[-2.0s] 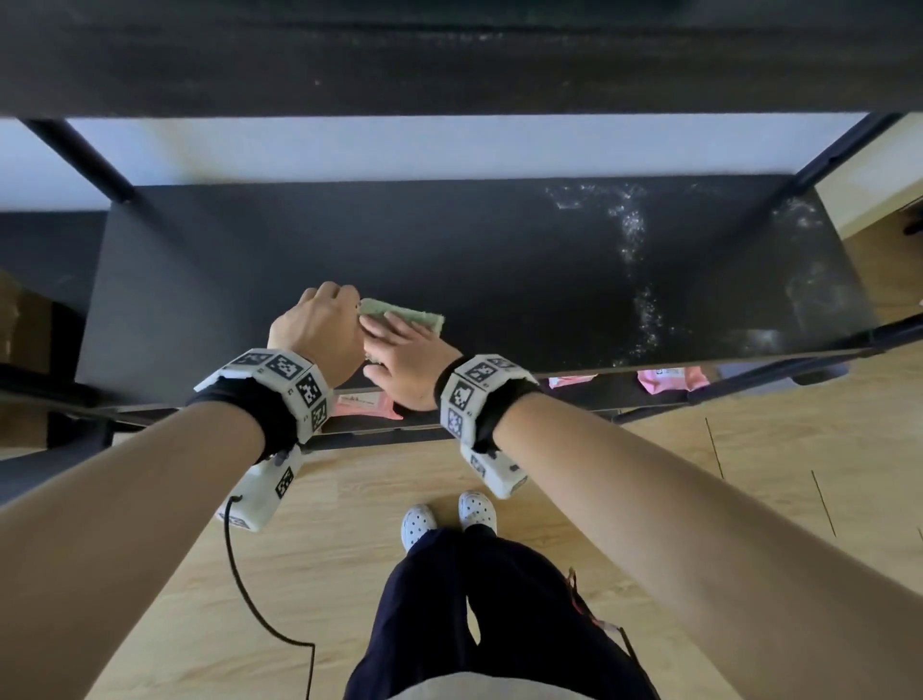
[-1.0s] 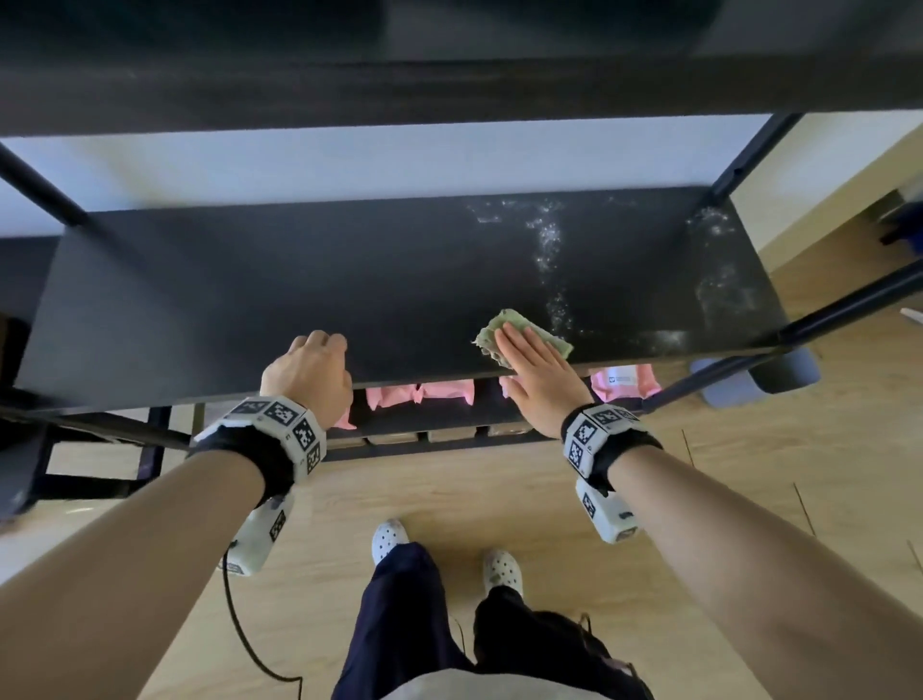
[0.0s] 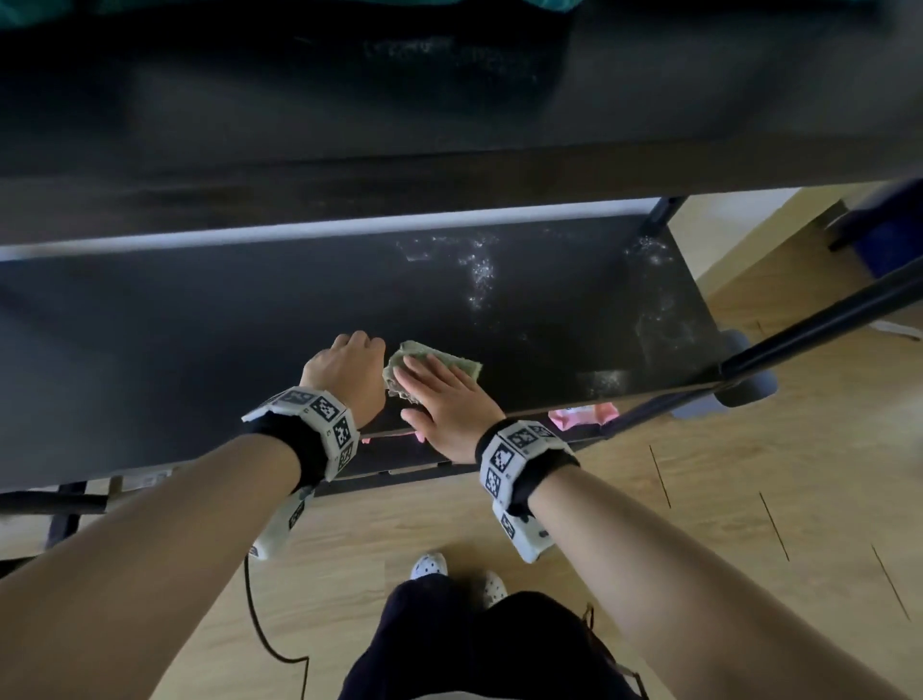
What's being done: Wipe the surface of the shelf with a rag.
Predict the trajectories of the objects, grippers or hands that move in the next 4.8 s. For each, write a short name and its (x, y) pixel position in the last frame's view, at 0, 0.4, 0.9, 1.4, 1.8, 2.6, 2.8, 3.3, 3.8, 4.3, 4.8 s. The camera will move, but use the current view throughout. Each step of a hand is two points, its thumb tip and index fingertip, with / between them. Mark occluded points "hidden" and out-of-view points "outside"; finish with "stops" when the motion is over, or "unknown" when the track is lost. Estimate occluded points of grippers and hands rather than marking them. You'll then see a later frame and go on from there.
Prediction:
green rag: (431, 369) (545, 311) (538, 277) (487, 269) (419, 288) (382, 248) (427, 229) (374, 232) (388, 254) (362, 366) (353, 373)
left hand: (375, 366)/(379, 355) (383, 372)/(382, 358) (421, 377)/(414, 362) (406, 362)/(403, 351) (379, 338)/(374, 327) (341, 344)/(337, 335) (335, 346)/(331, 337) (320, 352)/(316, 343) (305, 385)/(302, 380) (310, 406)/(306, 405) (303, 467)/(303, 460)
right hand: (407, 406)/(400, 363) (515, 341)/(517, 302) (518, 306)/(514, 272) (479, 295)/(464, 265) (408, 322)/(388, 294) (372, 281)/(359, 254) (409, 256)/(406, 224) (365, 261)/(351, 227) (377, 287)/(359, 254) (358, 408)/(329, 375) (337, 424)/(318, 377)

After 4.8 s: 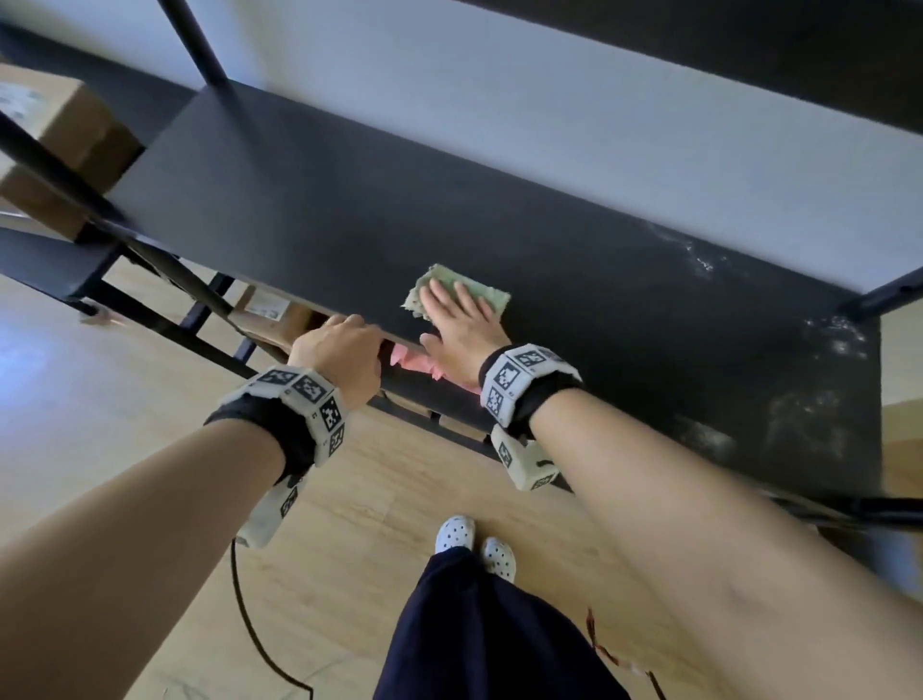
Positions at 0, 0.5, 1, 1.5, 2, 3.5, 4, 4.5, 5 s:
green rag: (456, 296) (571, 272) (437, 323) (575, 339) (639, 251) (634, 260) (770, 286) (804, 289) (815, 296)
left hand: (376, 348)/(378, 345) (350, 344)/(355, 330) (369, 323)/(372, 315) (452, 301)/(450, 297) (490, 265)/(494, 253) (573, 290)/(573, 278) (598, 307)/(594, 293) (630, 305)/(624, 294) (656, 313)/(655, 300)
right hand: (421, 331)/(425, 285) (528, 293)/(547, 255) (425, 362)/(405, 321) (532, 366)/(542, 322) (606, 275)/(618, 237) (600, 279)/(598, 242) (719, 295)/(735, 268) (764, 298)/(786, 271) (772, 298)/(796, 268)

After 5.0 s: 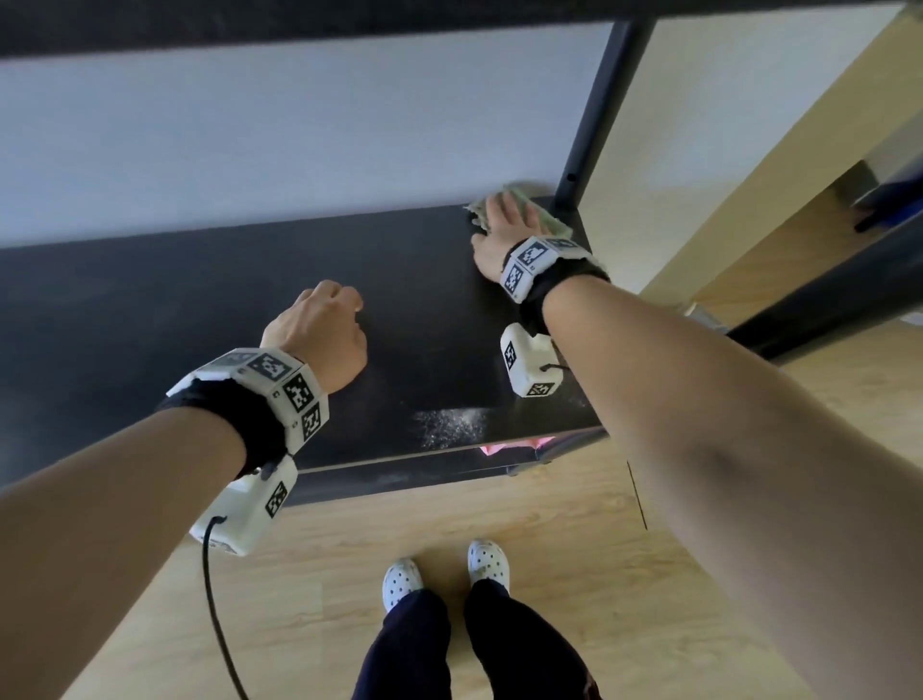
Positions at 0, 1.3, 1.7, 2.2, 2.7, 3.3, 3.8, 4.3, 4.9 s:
green rag: (516, 217) (519, 277) (545, 264) (559, 241) (551, 223) (579, 294) (602, 349) (572, 236) (536, 329)
left hand: (351, 319)/(357, 301) (514, 302)/(532, 286) (539, 303)/(565, 262) (561, 265)/(580, 241) (549, 230)/(558, 214) (564, 291)/(596, 304) (568, 361)/(630, 371) (538, 248)/(589, 233) (486, 331)/(554, 332)
right hand: (478, 239)/(490, 197) (525, 365)/(527, 347) (526, 396)/(523, 385) (530, 414)/(530, 399) (539, 401)/(536, 386) (535, 442)/(543, 401) (562, 462)/(571, 418) (597, 483)/(599, 450) (587, 474)/(594, 430)

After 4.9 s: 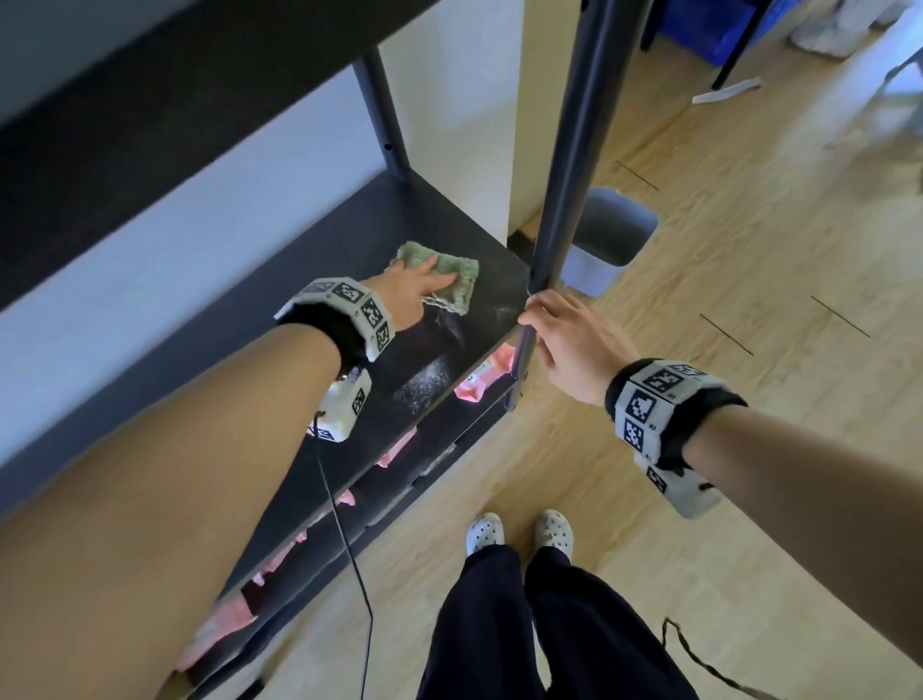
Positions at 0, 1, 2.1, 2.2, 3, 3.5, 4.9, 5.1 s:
green rag: (437, 276) (461, 327) (385, 421) (402, 410) (438, 352) (432, 364) (480, 292) (479, 256)
left hand: (401, 301)/(452, 270) (453, 363)/(473, 317) (393, 484)/(393, 399) (405, 465)/(409, 386) (269, 553)/(266, 498) (256, 568)/(258, 530) (396, 374)/(400, 343) (417, 340)/(424, 312)
right hand: (533, 350)/(520, 318) (528, 345)/(513, 320) (473, 393)/(440, 358) (466, 393)/(431, 358) (427, 399)/(419, 351) (436, 409)/(416, 362) (457, 333)/(469, 288) (461, 287)/(472, 249)

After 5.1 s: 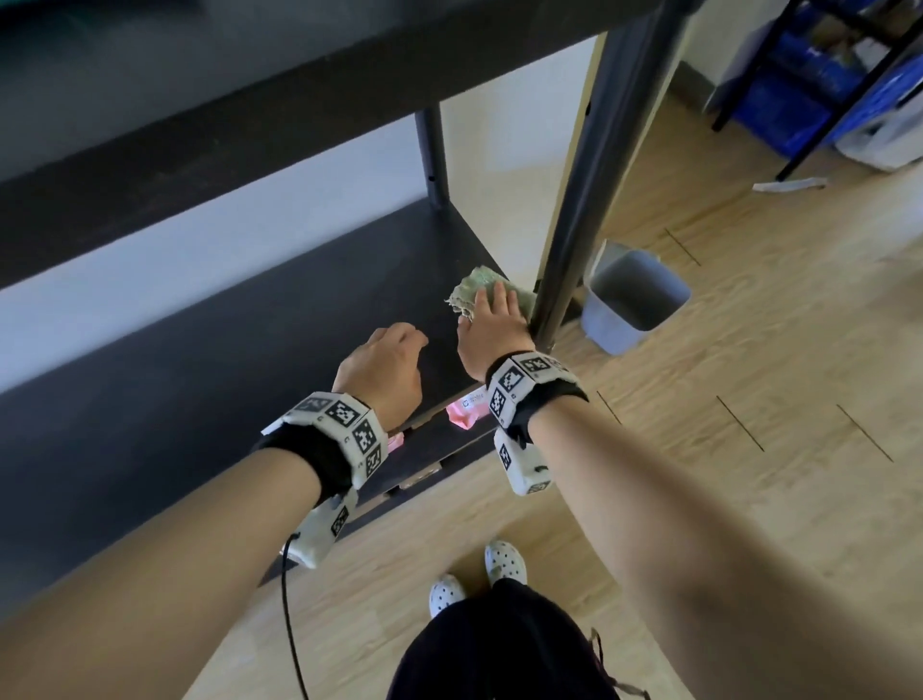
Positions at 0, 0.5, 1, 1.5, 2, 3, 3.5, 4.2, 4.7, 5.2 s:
green rag: (489, 294) (479, 277) (444, 276) (455, 256) (441, 220) (409, 212) (410, 216) (382, 283) (464, 247) (220, 361)
left hand: (410, 358)/(424, 334) (419, 347)/(430, 330) (397, 337)/(416, 311) (465, 288)/(471, 261) (462, 254)/(461, 217) (435, 233)/(426, 210) (429, 229)/(418, 209) (395, 313)/(395, 276) (482, 277)/(489, 249) (249, 384)/(233, 344)
right hand: (465, 318)/(485, 286) (447, 308)/(465, 273) (430, 304)/(426, 274) (452, 316)/(470, 279) (455, 321)/(481, 292) (462, 370)/(462, 353) (469, 352)/(464, 342) (470, 351)/(467, 335) (486, 364)/(479, 341) (417, 382)/(407, 365)

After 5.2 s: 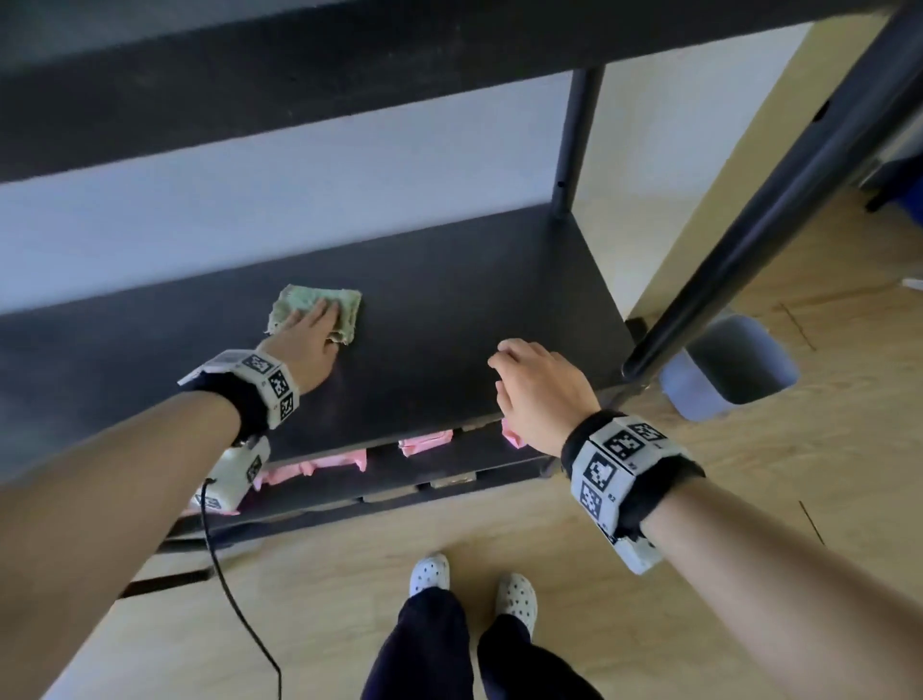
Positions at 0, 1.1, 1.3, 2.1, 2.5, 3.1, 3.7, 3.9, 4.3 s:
green rag: (314, 312) (445, 397) (365, 393) (345, 404) (340, 426) (119, 465) outside outside outside
left hand: (333, 340)/(330, 299) (301, 514)/(320, 468) (312, 524)/(328, 474) (245, 602)/(256, 549) (220, 593)/(229, 536) outside outside outside outside
right hand: (496, 383)/(489, 363) (449, 446)/(406, 400) (367, 441)/(328, 412) (333, 460)/(301, 411) (362, 453)/(331, 416) (152, 512)/(95, 462) outside outside outside

